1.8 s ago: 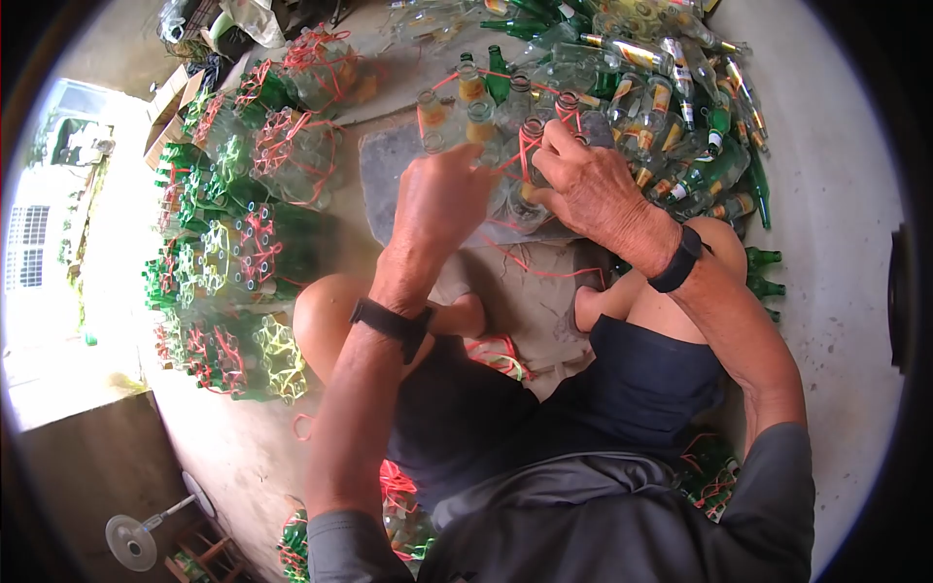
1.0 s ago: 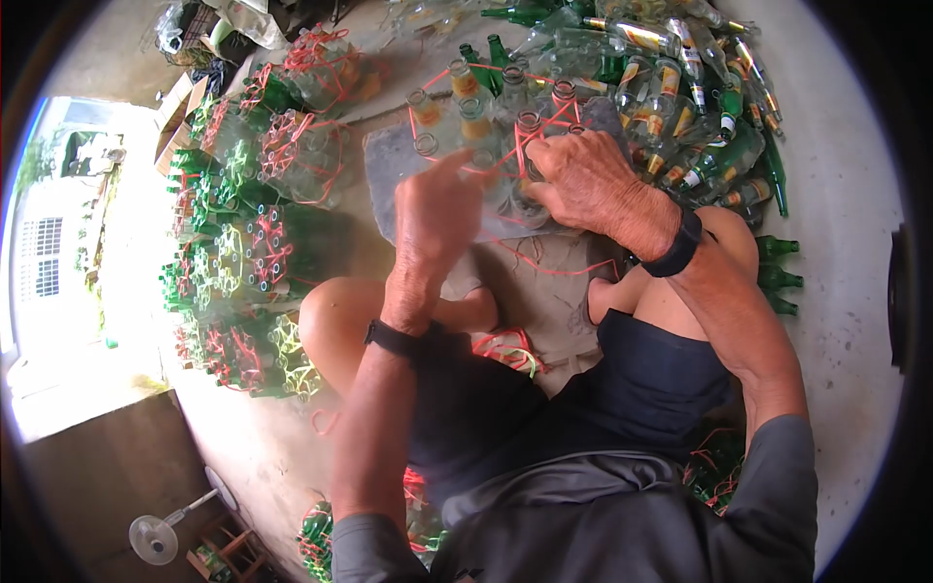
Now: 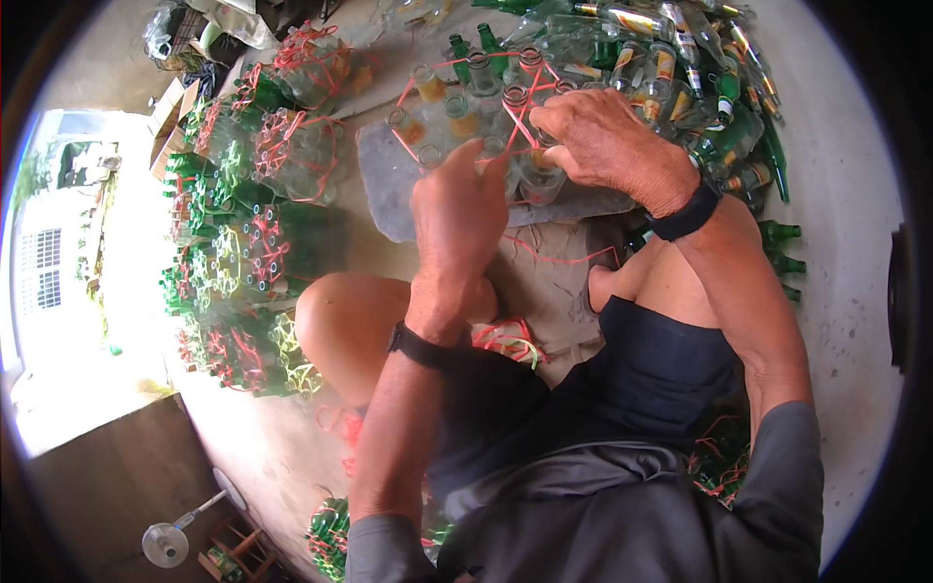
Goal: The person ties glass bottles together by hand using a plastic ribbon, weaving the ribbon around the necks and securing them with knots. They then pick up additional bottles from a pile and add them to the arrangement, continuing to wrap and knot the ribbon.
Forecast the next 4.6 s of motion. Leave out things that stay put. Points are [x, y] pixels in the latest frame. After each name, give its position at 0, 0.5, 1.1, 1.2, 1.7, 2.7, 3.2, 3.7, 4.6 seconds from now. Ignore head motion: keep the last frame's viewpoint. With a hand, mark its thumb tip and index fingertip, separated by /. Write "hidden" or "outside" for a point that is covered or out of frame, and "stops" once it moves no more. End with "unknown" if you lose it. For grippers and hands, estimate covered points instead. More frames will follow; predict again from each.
bundle of clear glass bottles: [488, 117] [502, 118] [507, 122] [507, 122] [505, 131] [496, 127] [492, 125] stops
left hand: [496, 159]/[478, 146] [497, 142]/[487, 145] [501, 122]/[497, 122] [502, 122]/[499, 121] [504, 125]/[505, 120] [487, 127]/[483, 119] [466, 141]/[458, 144] [461, 149]/[457, 148] [453, 167]/[455, 168]
right hand: [555, 148]/[556, 124] [554, 154]/[551, 133] [530, 143]/[547, 138] [531, 139]/[549, 138] [519, 149]/[541, 132] stops

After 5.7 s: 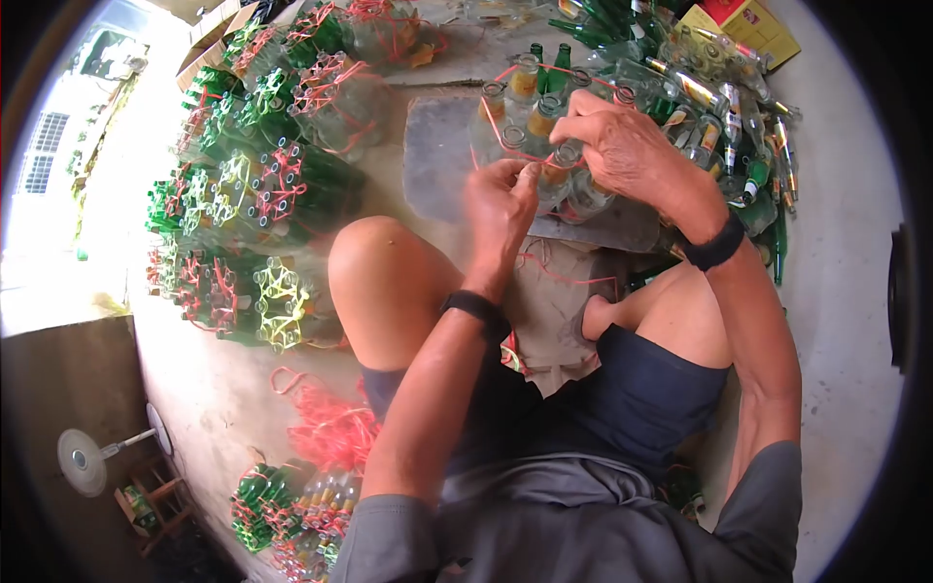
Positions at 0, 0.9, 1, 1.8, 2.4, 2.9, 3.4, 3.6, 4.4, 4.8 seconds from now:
red plastic ribbon: [542, 162] [527, 156] [528, 156] [549, 142] [547, 139] [547, 139] [547, 139] [545, 137] [544, 141] [533, 142]
left hand: [539, 162]/[535, 167] [540, 141]/[524, 187] [538, 141]/[527, 183] [541, 148]/[543, 171] [533, 148]/[544, 157] [533, 149]/[544, 157] [534, 152]/[547, 156] [538, 151]/[553, 158] [526, 165]/[528, 188] [517, 157]/[517, 172]
right hand: [583, 131]/[573, 129] [568, 153]/[535, 162] [567, 157]/[538, 160] [578, 104]/[581, 98] [559, 78]/[568, 76] [561, 75]/[553, 78] [557, 76]/[554, 78] [556, 76]/[550, 78] [563, 93]/[549, 95] [549, 148]/[553, 90]

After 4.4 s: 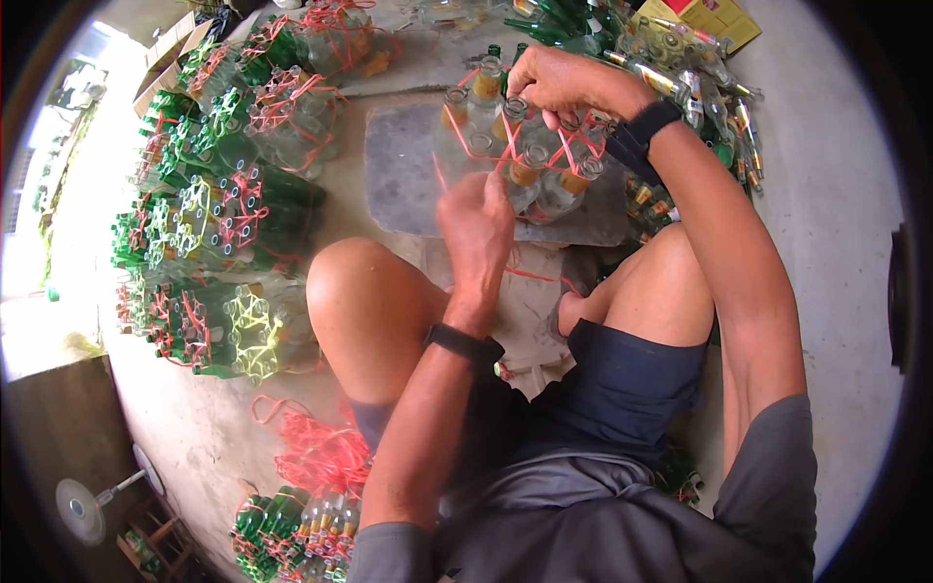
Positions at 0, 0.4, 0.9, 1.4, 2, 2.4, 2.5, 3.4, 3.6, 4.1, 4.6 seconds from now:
bundle of clear glass bottles: [525, 138] [517, 137] [520, 141] [529, 140] [528, 141] [524, 142] [523, 141] [527, 144] [529, 146] [549, 142] [555, 148]
red plastic ribbon: [510, 146] [500, 148] [501, 149] [517, 138] [503, 140] [503, 140] [504, 142] [510, 144] [514, 148] [542, 164] [559, 171]
left hand: [494, 172]/[497, 195] [485, 165]/[485, 179] [476, 168]/[470, 176] [500, 131]/[483, 139] [463, 129]/[458, 126] [456, 132]/[445, 135] [461, 140]/[452, 142] [462, 140]/[462, 152] [467, 150]/[468, 159] [505, 183]/[500, 187] [525, 199]/[522, 191]
right hand: [527, 95]/[513, 97] [516, 152]/[518, 93] [522, 131]/[522, 107] [525, 132]/[521, 106] [529, 134]/[524, 108] [527, 146]/[517, 94] [528, 145]/[514, 93] [536, 165]/[556, 150] [544, 168]/[562, 152] [574, 171]/[581, 158] [591, 170]/[598, 155]

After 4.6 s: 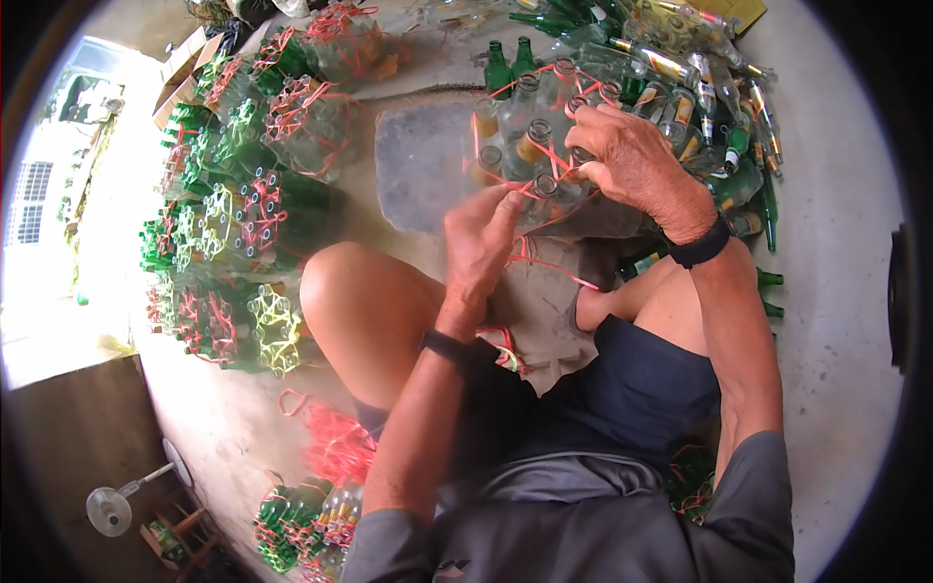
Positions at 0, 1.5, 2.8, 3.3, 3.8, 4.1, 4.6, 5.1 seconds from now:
bundle of clear glass bottles: [545, 140] [523, 148] [522, 146] [522, 149] [524, 148] [541, 135] [553, 140] [545, 147]
red plastic ribbon: [551, 163] [512, 177] [530, 164] [527, 163] [526, 167] [527, 163] [523, 164] [529, 153]
left hand: [517, 193]/[517, 185] [508, 168]/[508, 197] [511, 171]/[516, 189] [515, 169]/[518, 186] [503, 177]/[507, 181] [504, 179]/[513, 185] [493, 175]/[488, 179] [497, 167]/[481, 135]
right hand: [584, 160]/[589, 144] [552, 165]/[531, 169] [552, 106]/[562, 104] [539, 105]/[546, 112] [551, 105]/[547, 107] [387, 365]/[391, 333] outside [583, 175]/[586, 137]

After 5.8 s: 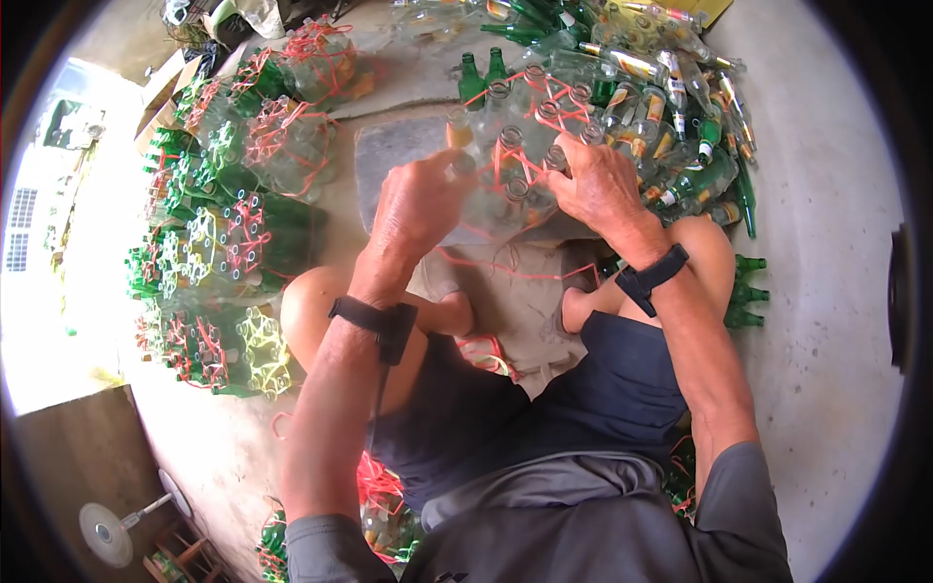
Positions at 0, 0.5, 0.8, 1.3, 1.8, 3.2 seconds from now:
bundle of clear glass bottles: [518, 150] [498, 132] [502, 128] [505, 130] [505, 127] [497, 138]
red plastic ribbon: [499, 165] [507, 158] [513, 158] [514, 156] [516, 156] [491, 178]
left hand: [466, 175]/[461, 158] [496, 188]/[484, 175] [510, 184]/[496, 182] [508, 190]/[501, 181] [506, 153]/[493, 155] [466, 190]/[464, 187]
right hand: [559, 165]/[566, 149] [556, 124]/[550, 108] [559, 119]/[546, 96] [540, 166]/[539, 164] stops

